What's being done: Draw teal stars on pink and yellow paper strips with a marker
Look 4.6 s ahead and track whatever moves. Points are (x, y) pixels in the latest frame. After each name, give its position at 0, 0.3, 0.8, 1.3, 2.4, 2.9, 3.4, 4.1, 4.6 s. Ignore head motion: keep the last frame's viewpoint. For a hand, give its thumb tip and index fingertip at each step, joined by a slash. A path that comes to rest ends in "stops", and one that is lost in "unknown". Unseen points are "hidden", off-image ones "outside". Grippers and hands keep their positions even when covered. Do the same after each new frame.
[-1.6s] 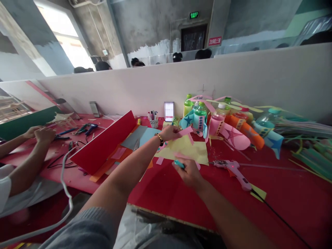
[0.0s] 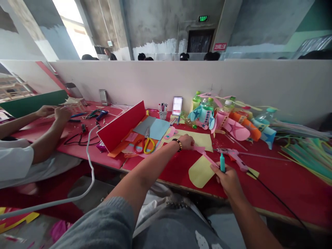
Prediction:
teal marker: (223, 163) (223, 162) (222, 161) (223, 161) (232, 165) (231, 164) (231, 164) (229, 161) (229, 161)
long plain pink paper strip: (198, 148) (196, 147) (197, 148) (184, 134) (181, 137) stops
clear plastic bottle with green cap: (189, 122) (189, 122) (189, 122) (189, 122) (189, 122) (190, 121) (195, 124) (204, 129) (204, 129)
left hand: (195, 148)/(192, 146) (192, 147)/(191, 144) (199, 146)/(198, 143) (188, 132)/(186, 127) (198, 150)/(199, 150) (202, 130)/(199, 127) unknown
right hand: (211, 164)/(213, 169) (211, 164)/(213, 168) (212, 164)/(213, 169) (212, 163)/(213, 168) (215, 164)/(213, 160) stops

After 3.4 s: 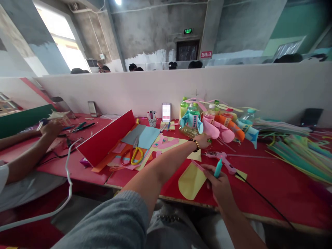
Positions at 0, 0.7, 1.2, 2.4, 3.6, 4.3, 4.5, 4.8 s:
teal marker: (218, 168) (216, 165) (216, 165) (215, 165) (208, 159) (219, 175) (216, 178) (214, 184)
yellow rounded paper wing with pink edge: (191, 181) (196, 176) (195, 177) (191, 173) (192, 181) stops
clear plastic bottle with green cap: (183, 130) (190, 135) stops
right hand: (203, 169)/(201, 166) (203, 167)/(203, 165) (202, 166)/(203, 167) (202, 167)/(201, 164) (207, 165)/(208, 156) (215, 174)/(209, 169) (204, 176)/(206, 174) (201, 180)/(201, 178)

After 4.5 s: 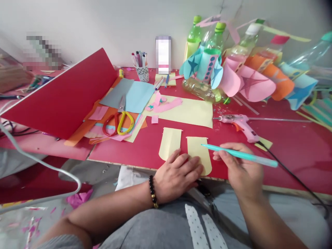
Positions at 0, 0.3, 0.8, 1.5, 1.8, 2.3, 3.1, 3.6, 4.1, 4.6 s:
teal marker: (240, 155) (234, 161) (230, 161) (227, 159) (227, 160) (228, 162) (230, 170) (228, 159) (227, 160) (232, 164)
left hand: (198, 184)/(203, 168) (194, 178)/(204, 171) (195, 177)/(203, 169) stops
right hand: (221, 151)/(222, 147) (215, 155)/(213, 151) (211, 154)/(211, 152) (210, 154)/(210, 151) (209, 153)/(210, 151) (209, 157)/(210, 155) (210, 165)/(209, 164) (210, 153)/(211, 151) (210, 154)/(210, 152) (211, 158)/(213, 157)

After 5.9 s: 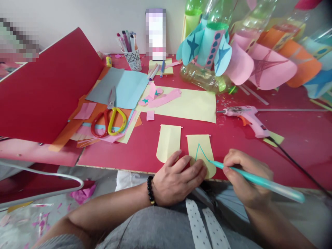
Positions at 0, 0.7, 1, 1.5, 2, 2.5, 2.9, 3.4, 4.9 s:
teal marker: (255, 179) (229, 171) (227, 170) (224, 170) (241, 170) (253, 169) (251, 177) (234, 174) (258, 186)
right hand: (224, 167)/(229, 172) (209, 165)/(209, 163) (208, 164)/(207, 161) (207, 163)/(205, 161) (217, 159)/(220, 160) (225, 157)/(229, 158) (225, 166)/(229, 165) (216, 168)/(216, 166) (232, 177)/(236, 181)

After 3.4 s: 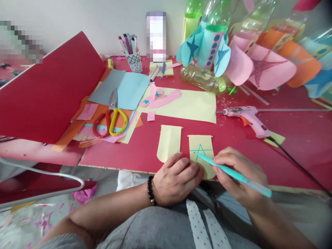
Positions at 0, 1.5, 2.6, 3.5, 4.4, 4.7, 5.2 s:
teal marker: (233, 174) (257, 186) (259, 186) (255, 176) (236, 180) (236, 186) (252, 179)
right hand: (216, 168)/(216, 166) (232, 177)/(235, 181) (233, 176)/(237, 180) (232, 163)/(235, 165) (217, 171)/(217, 171) (218, 177)/(217, 178) (228, 168)/(230, 168)

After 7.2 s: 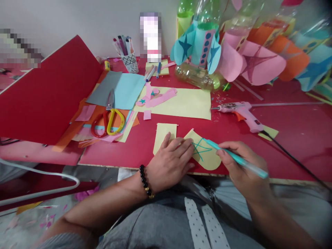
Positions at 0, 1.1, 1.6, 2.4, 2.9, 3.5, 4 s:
teal marker: (235, 157) (238, 167) (242, 172) (249, 181) (246, 178) (249, 183) (248, 181)
right hand: (220, 151)/(221, 149) (223, 158)/(222, 159) (224, 163)/(224, 165) (226, 170)/(229, 175) (225, 170)/(226, 173) (226, 173)/(228, 178) (226, 169)/(228, 173)

